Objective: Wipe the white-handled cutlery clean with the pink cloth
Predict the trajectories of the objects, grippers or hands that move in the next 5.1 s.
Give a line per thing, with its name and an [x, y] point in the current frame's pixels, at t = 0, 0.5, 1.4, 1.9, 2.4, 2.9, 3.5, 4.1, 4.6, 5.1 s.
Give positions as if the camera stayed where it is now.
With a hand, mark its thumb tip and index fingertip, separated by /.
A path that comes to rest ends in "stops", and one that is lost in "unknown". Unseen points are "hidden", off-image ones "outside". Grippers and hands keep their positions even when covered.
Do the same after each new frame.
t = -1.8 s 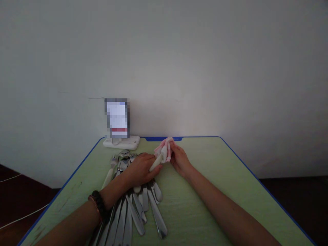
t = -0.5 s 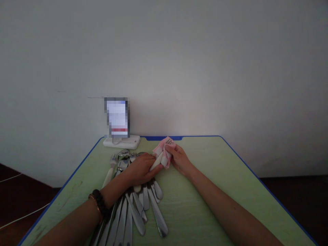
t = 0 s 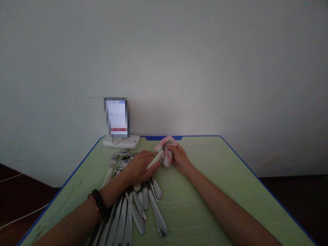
left hand: [159, 163]/[155, 168] [159, 161]/[155, 165] [159, 161]/[153, 167] [159, 161]/[153, 167] [159, 162]/[153, 167] [159, 162]/[153, 167] [159, 163]/[159, 156] [157, 160]/[160, 145] stops
right hand: [167, 146]/[166, 143] [168, 144]/[167, 143] [169, 144]/[167, 143] [171, 142]/[169, 143] [173, 140]/[170, 142] [171, 141]/[168, 144] [170, 142]/[168, 144] [168, 144]/[167, 141] [165, 147]/[162, 141] [167, 143]/[164, 142]

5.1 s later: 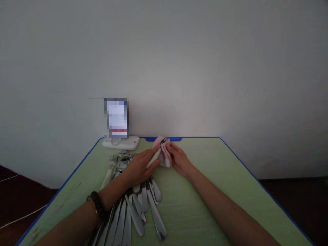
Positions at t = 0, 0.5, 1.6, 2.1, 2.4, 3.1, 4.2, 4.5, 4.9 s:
right hand: [167, 145]/[164, 143] [164, 148]/[164, 149] [164, 147]/[164, 150] [168, 144]/[165, 145] [168, 144]/[165, 146] [169, 143]/[167, 145] [164, 147]/[162, 148] [166, 145]/[164, 146] [168, 144]/[166, 144]

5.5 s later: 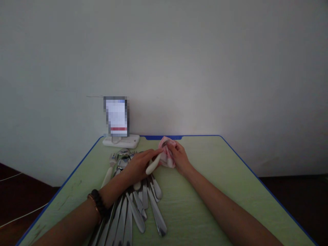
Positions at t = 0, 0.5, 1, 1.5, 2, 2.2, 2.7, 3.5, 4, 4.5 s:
white-handled fork: [158, 158] [141, 149] [157, 144] [149, 147] [149, 147] [150, 148] [152, 147] [147, 143] [150, 145] [150, 145]
pink cloth: [167, 152] [164, 154] [164, 157] [163, 156] [163, 157] [163, 158] [162, 160] stops
left hand: [158, 163]/[164, 151] [150, 148]/[153, 144] [156, 152]/[154, 152] [154, 152]/[151, 154] [155, 152]/[150, 155] [155, 152]/[151, 155] [156, 153]/[153, 155] [151, 148]/[149, 146] [153, 151]/[153, 154] [154, 150]/[154, 151]
right hand: [168, 143]/[165, 143] [165, 145]/[162, 143] [165, 150]/[159, 145] [161, 152]/[159, 149] [162, 151]/[159, 149] [160, 152]/[157, 149] [157, 155]/[155, 152] stops

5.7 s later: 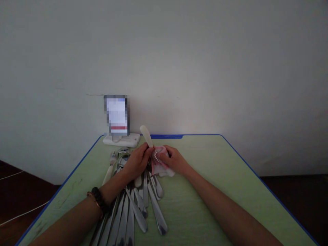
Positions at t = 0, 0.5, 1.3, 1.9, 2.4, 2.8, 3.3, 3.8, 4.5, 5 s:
white-handled fork: [150, 142] [146, 141] [145, 141] [147, 143] [147, 149] [150, 151] [153, 150] [153, 150] stops
pink cloth: [161, 161] [163, 160] [163, 162] [165, 158] [167, 155] [169, 150] [168, 149] [168, 150] [168, 145] [170, 141]
left hand: [152, 148]/[153, 151] [150, 146]/[152, 147] [150, 145]/[153, 147] [150, 146]/[151, 143] [143, 150]/[152, 149] [143, 155]/[158, 145] [153, 151]/[157, 144] [153, 150]/[159, 150] [155, 154]/[159, 151] [156, 150]/[153, 144]
right hand: [158, 155]/[157, 153] [159, 152]/[158, 153] [160, 153]/[158, 154] [163, 149]/[158, 147] [165, 147]/[162, 145] [170, 141]/[168, 142] [168, 146]/[169, 140] [170, 146]/[166, 142] [169, 144]/[168, 140] [173, 139]/[172, 136]

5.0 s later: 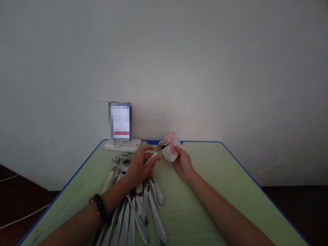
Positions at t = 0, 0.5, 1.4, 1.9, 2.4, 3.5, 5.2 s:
white-handled fork: [156, 154] [158, 156] [158, 158] [159, 157] [160, 155] [162, 158] [162, 160]
pink cloth: [170, 147] [167, 150] [164, 153] [165, 151] [166, 152] [166, 154] hidden
left hand: [157, 157]/[154, 150] [159, 158]/[156, 164] [159, 161]/[158, 165] [159, 161]/[159, 162] [158, 160]/[158, 163] [161, 167]/[158, 167] [160, 167]/[155, 170]
right hand: [174, 146]/[172, 142] [177, 144]/[168, 144] [163, 155]/[163, 153] [167, 149]/[167, 151] [166, 151]/[165, 150] [167, 151]/[166, 152] unknown

